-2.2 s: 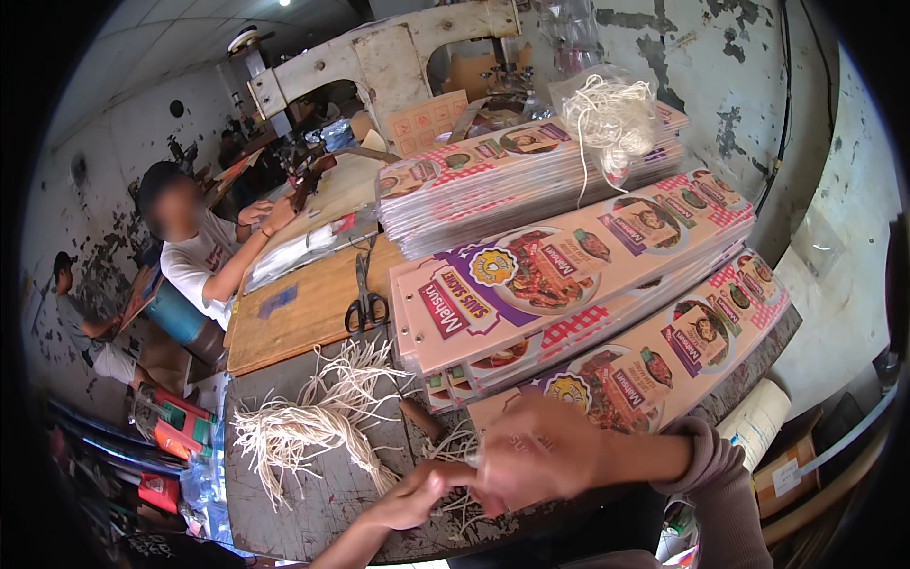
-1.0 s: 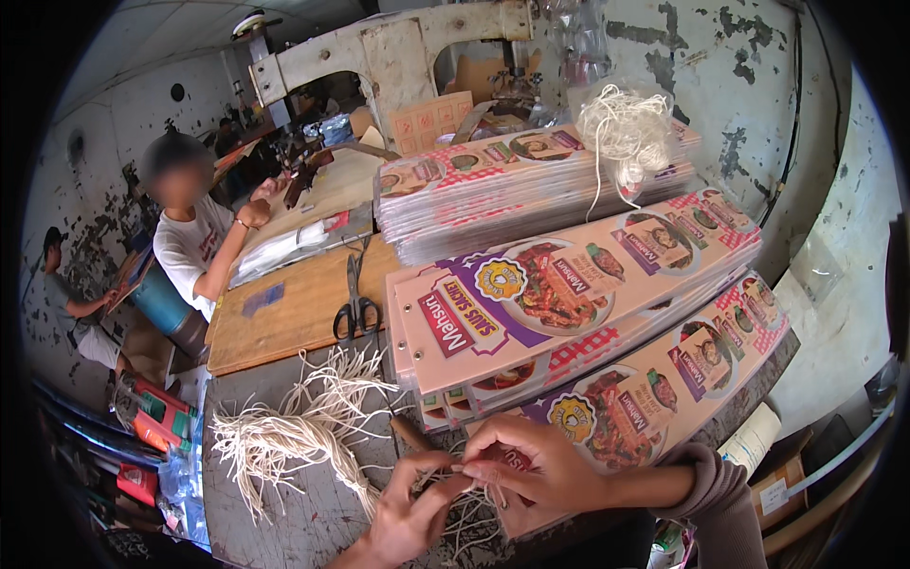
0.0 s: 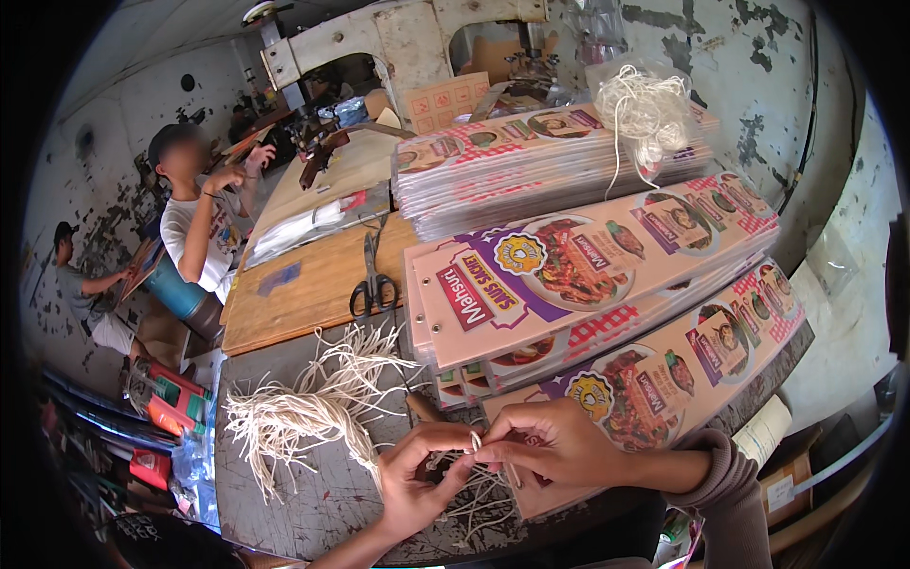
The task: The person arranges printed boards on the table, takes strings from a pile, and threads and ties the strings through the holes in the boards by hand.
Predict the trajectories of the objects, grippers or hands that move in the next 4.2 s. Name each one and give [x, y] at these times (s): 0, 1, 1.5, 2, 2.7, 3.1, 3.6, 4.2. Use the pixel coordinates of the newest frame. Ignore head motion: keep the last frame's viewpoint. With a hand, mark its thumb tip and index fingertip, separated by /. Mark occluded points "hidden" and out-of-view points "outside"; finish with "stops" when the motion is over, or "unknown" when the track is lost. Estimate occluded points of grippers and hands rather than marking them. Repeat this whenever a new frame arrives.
short white string: [476, 444] [463, 453] [458, 464] [476, 475] stops
left hand: [474, 459]/[468, 444] [472, 464]/[461, 453] [444, 478]/[430, 475] [487, 493]/[482, 488] [509, 500]/[499, 497] [509, 500]/[499, 496] [499, 498]/[494, 494] [500, 501]/[497, 497]

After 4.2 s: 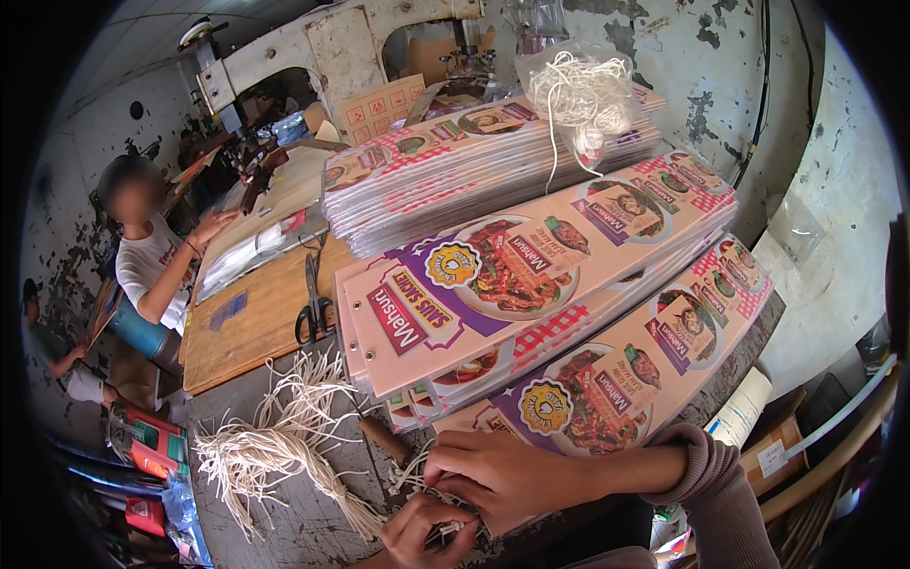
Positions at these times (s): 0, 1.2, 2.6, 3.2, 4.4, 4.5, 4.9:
pink printed sauce display board: [547, 255] [547, 255] [605, 368] [600, 386] stops
left hand: [470, 518]/[464, 516] [441, 521]/[431, 524] [434, 487]/[458, 474] [455, 500]/[468, 484] [426, 503]/[459, 501] [442, 506]/[461, 500] [457, 504]/[468, 502]
right hand: [439, 491]/[441, 480] [440, 481]/[438, 471] [584, 455]/[542, 442] [577, 474]/[543, 454] stops

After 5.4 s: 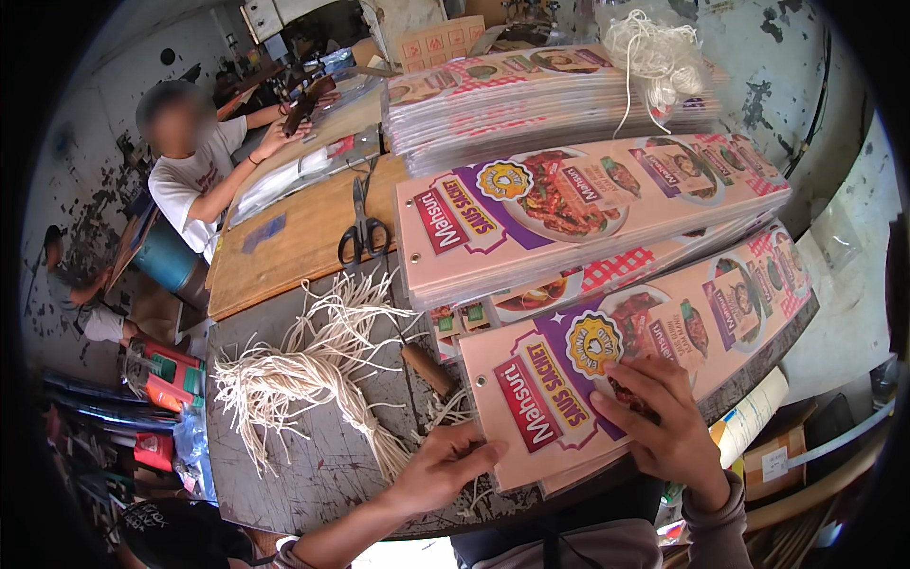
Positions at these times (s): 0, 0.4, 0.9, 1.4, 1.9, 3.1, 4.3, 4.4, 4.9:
pink printed sauce display board: [658, 337] [656, 340] [658, 341] [656, 341] [658, 342] [658, 346] [615, 499] [589, 536] outside
left hand: [495, 442]/[511, 435] [469, 443]/[502, 433] [491, 465]/[509, 435] [491, 459]/[508, 443] [490, 458]/[508, 446] [491, 469]/[505, 434] outside outside outside
right hand: [629, 424]/[600, 398] [628, 426]/[597, 402] [630, 428]/[597, 402] [628, 430]/[597, 403] [627, 429]/[597, 406] [606, 444]/[586, 426] outside outside outside

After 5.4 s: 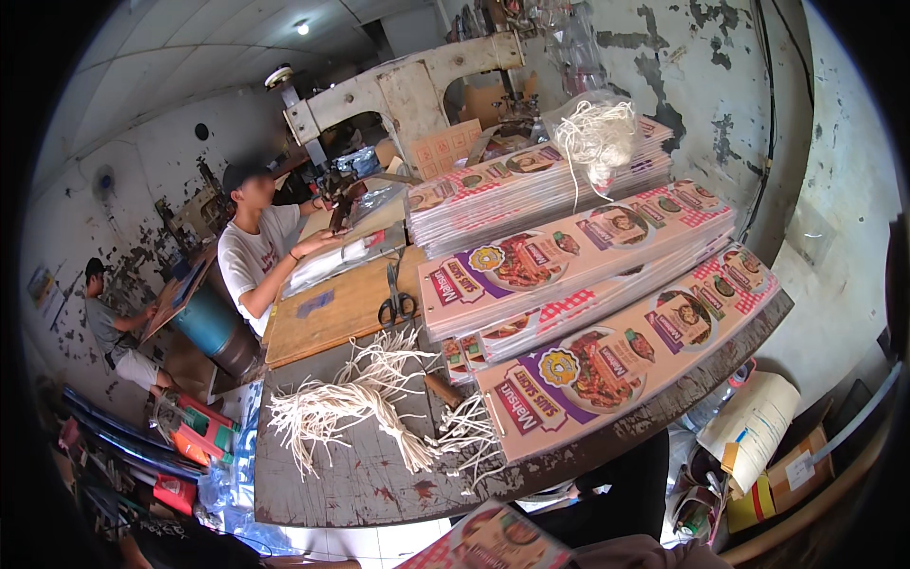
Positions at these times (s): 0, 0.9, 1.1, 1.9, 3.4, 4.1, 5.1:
left hand: [300, 525]/[304, 527] [288, 504]/[296, 508] [286, 504]/[293, 509] [279, 501]/[290, 505] [278, 519]/[292, 518] [536, 484]/[556, 440] [413, 354]/[418, 332]
right hand: outside outside outside outside [580, 325]/[569, 292] [586, 296]/[572, 249] [582, 291]/[571, 250]

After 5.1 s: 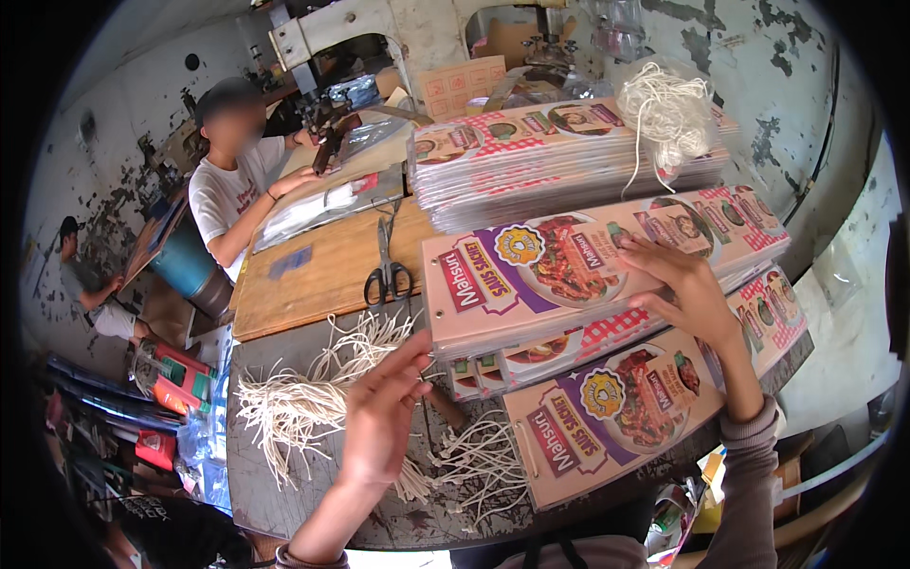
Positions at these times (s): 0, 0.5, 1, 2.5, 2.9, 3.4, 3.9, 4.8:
pink printed sauce display board: [607, 252] [603, 242] [666, 359] [644, 396] stops
short white string: hidden hidden hidden hidden [424, 539] [758, 456] [529, 511] [514, 512]
left hand: [413, 374]/[421, 337] [421, 297]/[430, 274] [464, 496]/[459, 442] [422, 528]/[417, 525] [412, 513]/[409, 499] [405, 509]/[404, 483] [488, 490]/[494, 479] [498, 519]/[521, 508]
right hand: [633, 305]/[628, 250] [658, 275]/[660, 211] [701, 370]/[702, 347] [449, 560]/[435, 533] [445, 566]/[442, 558] [831, 487]/[837, 479] [541, 515]/[534, 501] [536, 518]/[517, 509]

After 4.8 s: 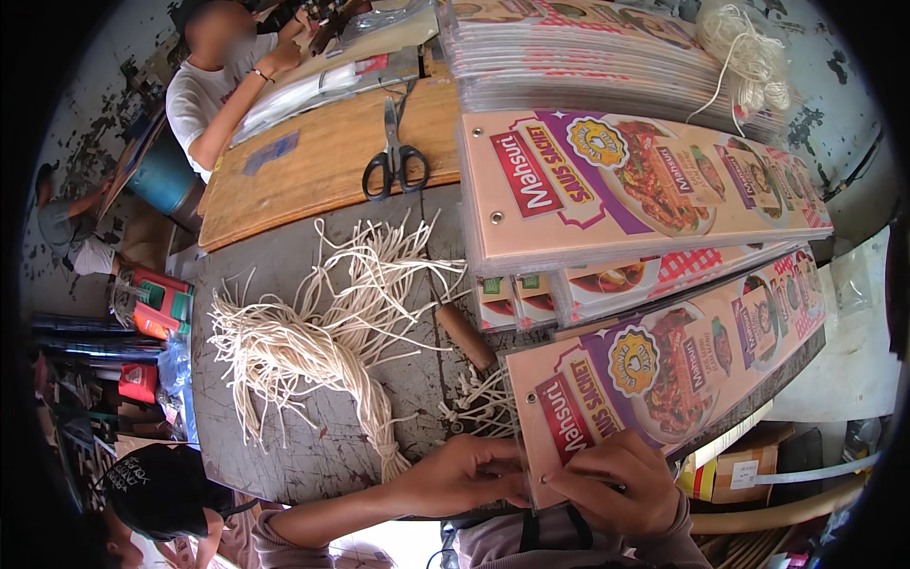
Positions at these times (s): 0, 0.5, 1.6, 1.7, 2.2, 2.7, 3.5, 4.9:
short white string: [547, 479] [553, 475] [656, 432] [657, 429] [624, 497] [564, 470] [561, 457] [444, 355]
left hand: [524, 484]/[547, 470] [522, 473]/[547, 446] [478, 443]/[473, 435] [477, 437]/[467, 431] [397, 346]/[395, 348] [446, 367]/[452, 363] [494, 391]/[503, 366] [372, 340]/[381, 354]
right hand: [569, 486]/[555, 479] [566, 488]/[542, 485] [802, 404]/[780, 434] [799, 389]/[786, 420] [786, 389]/[781, 370] [558, 379]/[564, 369] [556, 404]/[552, 380] [515, 435]/[506, 381]

